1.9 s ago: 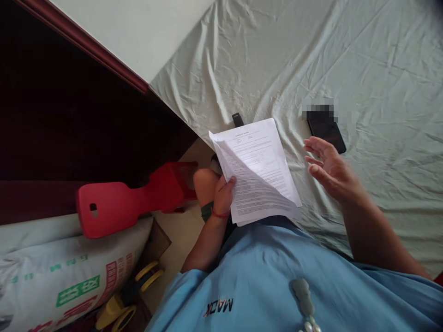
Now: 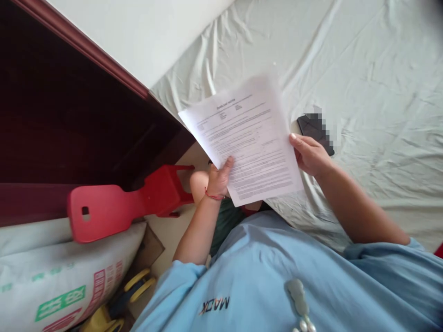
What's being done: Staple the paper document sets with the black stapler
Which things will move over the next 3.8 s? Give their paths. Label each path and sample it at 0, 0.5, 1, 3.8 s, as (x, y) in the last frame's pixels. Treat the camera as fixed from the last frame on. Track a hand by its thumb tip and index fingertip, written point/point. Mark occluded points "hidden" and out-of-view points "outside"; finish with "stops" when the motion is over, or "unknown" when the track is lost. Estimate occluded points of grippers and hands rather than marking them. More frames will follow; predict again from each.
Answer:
white printed paper document set: (249, 144) (258, 164) (280, 183) (276, 173)
left hand: (233, 158)/(233, 152) (239, 162)/(240, 159) (255, 170)/(256, 167) (246, 156)/(245, 158)
right hand: (289, 134)/(275, 146) (282, 156)/(281, 149) (246, 141)/(243, 143) (247, 123)/(244, 128)

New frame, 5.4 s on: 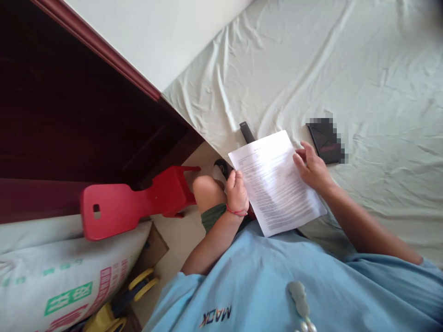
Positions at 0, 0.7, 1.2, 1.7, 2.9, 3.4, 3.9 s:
white printed paper document set: (277, 183) (270, 176) (275, 172) (275, 172) (264, 179) (265, 174) (271, 165)
left hand: (241, 166)/(244, 171) (257, 182)/(257, 184) (255, 186)/(247, 199) (257, 184)/(249, 196) unknown
right hand: (293, 154)/(296, 141) (292, 166)/(294, 172) (300, 164)/(302, 168) (300, 165)/(302, 171) (269, 187)/(265, 187) (308, 174)/(314, 178) (312, 168)/(308, 168)

